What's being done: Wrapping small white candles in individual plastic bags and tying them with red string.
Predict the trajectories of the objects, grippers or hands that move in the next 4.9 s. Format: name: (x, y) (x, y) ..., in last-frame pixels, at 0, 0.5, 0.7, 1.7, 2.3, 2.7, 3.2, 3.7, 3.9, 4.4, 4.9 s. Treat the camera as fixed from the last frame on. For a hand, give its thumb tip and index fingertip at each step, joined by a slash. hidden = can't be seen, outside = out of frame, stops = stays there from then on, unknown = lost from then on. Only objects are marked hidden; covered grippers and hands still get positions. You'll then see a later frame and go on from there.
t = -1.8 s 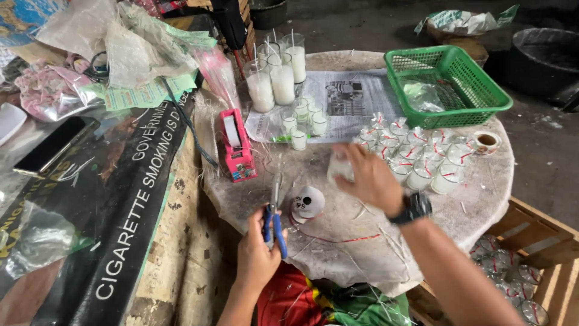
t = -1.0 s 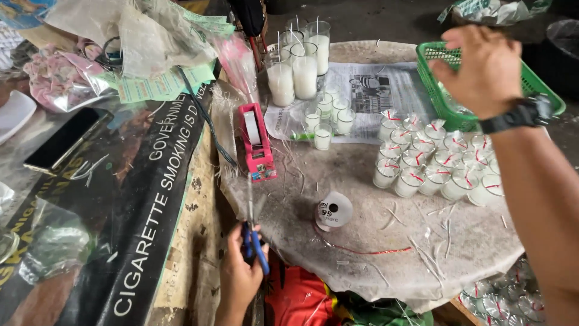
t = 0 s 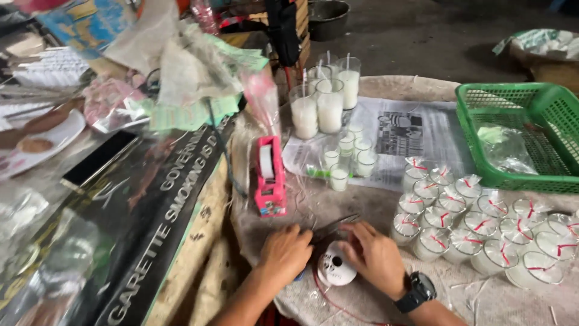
small white glass candle: (339, 178) (339, 178) (339, 178) (339, 178) (339, 178) (339, 178) (340, 177) (373, 244) (377, 256) stops
small pale green label: hidden hidden hidden hidden hidden hidden hidden (404, 223) (400, 240) (378, 237) (382, 238)
left hand: (311, 247)/(306, 240) (298, 231)/(302, 233) (292, 227)/(299, 231) (287, 222)/(292, 226) (273, 225)/(283, 222) (281, 224)/(288, 218) (366, 176)/(349, 152) (391, 215)/(390, 195) (381, 226)/(385, 210) (377, 228)/(375, 212) (374, 224)/(374, 210)
right hand: (341, 243)/(341, 229) (348, 238)/(343, 224) (356, 231)/(346, 223) (342, 234)/(340, 227) (382, 237)/(376, 234) (386, 252)/(377, 247) (398, 255)/(390, 255) (409, 253)/(399, 226) (390, 259)/(394, 235) (379, 257)/(386, 236) (387, 255)/(387, 229)

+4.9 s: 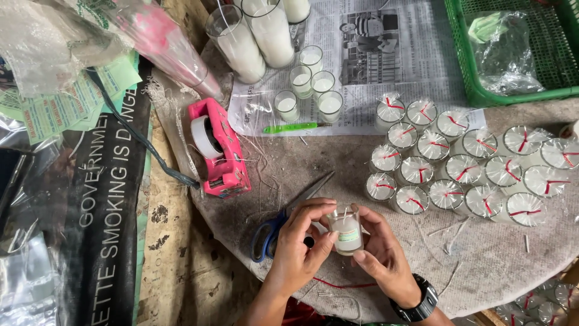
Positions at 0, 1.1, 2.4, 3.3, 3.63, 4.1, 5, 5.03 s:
small white glass candle: (346, 231) (352, 235) (362, 242) (362, 243) (355, 244) (330, 247) (310, 162) (310, 162)
small pale green label: (348, 236) (352, 244) (364, 248) (367, 249) (360, 260) hidden hidden hidden
left hand: (335, 232)/(334, 210) (348, 244)/(342, 212) (347, 244)/(347, 219) (347, 246)/(344, 219) (348, 262)/(338, 223) (340, 267)/(320, 234) (335, 306)/(339, 280) (341, 314)/(345, 287)
right hand: (356, 253)/(356, 209) (365, 254)/(359, 208) (381, 240)/(357, 219) (384, 239)/(361, 218) (376, 249)/(358, 219) (365, 258)/(347, 222) (521, 261)/(476, 235) (549, 269)/(502, 242)

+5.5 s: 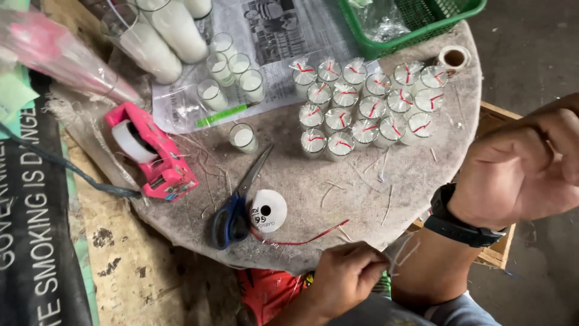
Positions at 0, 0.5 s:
left hand: (390, 266)/(384, 259) (325, 237)/(323, 238)
right hand: (575, 161)/outside (535, 140)/(536, 150)

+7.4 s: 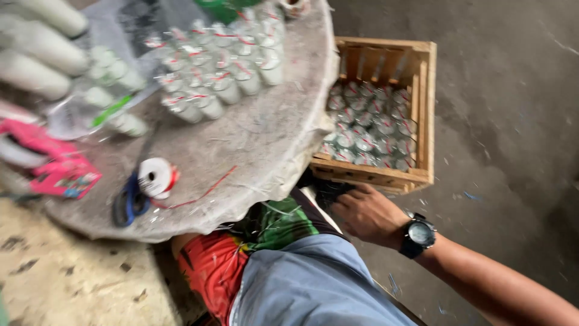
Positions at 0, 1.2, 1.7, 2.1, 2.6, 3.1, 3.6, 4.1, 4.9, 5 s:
small white glass candle: (129, 125) (129, 125) (129, 125) (129, 125) (119, 136) (130, 143) (117, 133) (109, 127) (103, 121) (102, 121)
small pale green label: hidden hidden hidden hidden hidden (92, 129) (73, 121) hidden hidden hidden

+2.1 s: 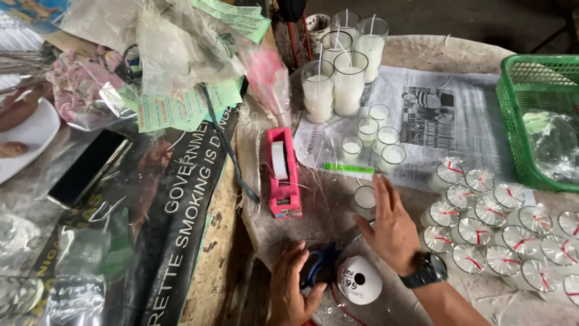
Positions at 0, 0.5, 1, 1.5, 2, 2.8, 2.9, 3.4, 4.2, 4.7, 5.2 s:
small white glass candle: (365, 199) (364, 212) (365, 223) (372, 219) (375, 213) (380, 212) (381, 212) (378, 211) (374, 217) (376, 226) (381, 209)
small pale green label: hidden hidden (379, 220) (384, 215) hidden hidden hidden hidden (363, 214) (348, 224) (316, 239)
left hand: (322, 284)/(307, 253) (329, 277)/(317, 252) (367, 243)/(362, 238) (387, 227)/(376, 213) (391, 215)/(377, 207) (386, 216)/(375, 213) (384, 215)/(375, 214) (376, 217)/(370, 213) (349, 218)/(350, 217) (341, 215)/(342, 220) (314, 234)/(324, 229)
right hand: (358, 219)/(378, 178) (372, 214)/(380, 199) (395, 203)/(366, 198) (408, 196)/(374, 193) (412, 204)/(387, 192) (410, 212)/(389, 193) (410, 211)/(389, 193) (393, 220)/(392, 193) (402, 205)/(374, 189) (399, 201)/(358, 196) (376, 215)/(388, 191)

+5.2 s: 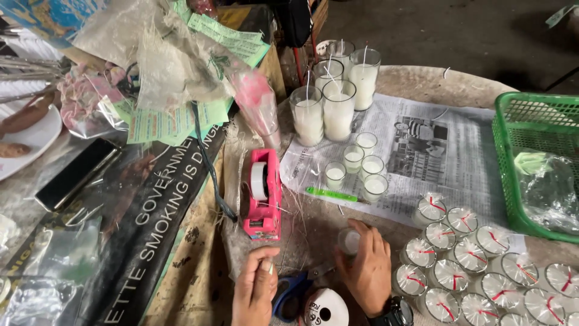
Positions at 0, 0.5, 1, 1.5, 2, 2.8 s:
small white glass candle: (349, 242) (376, 241) stops
small white glass candle: (375, 187) (375, 187) (366, 192) (338, 246) (328, 254) (336, 247)
left hand: (267, 263)/(281, 257) (337, 207)/(338, 211) (374, 196)/(367, 197) (315, 252)/(324, 251) (314, 270)/(308, 259) (309, 260)/(314, 247)
right hand: (339, 248)/(352, 224) (360, 244)/(375, 218) (370, 258)/(369, 246) (349, 263)/(342, 232) (330, 273)/(319, 240) (330, 267)/(340, 230)

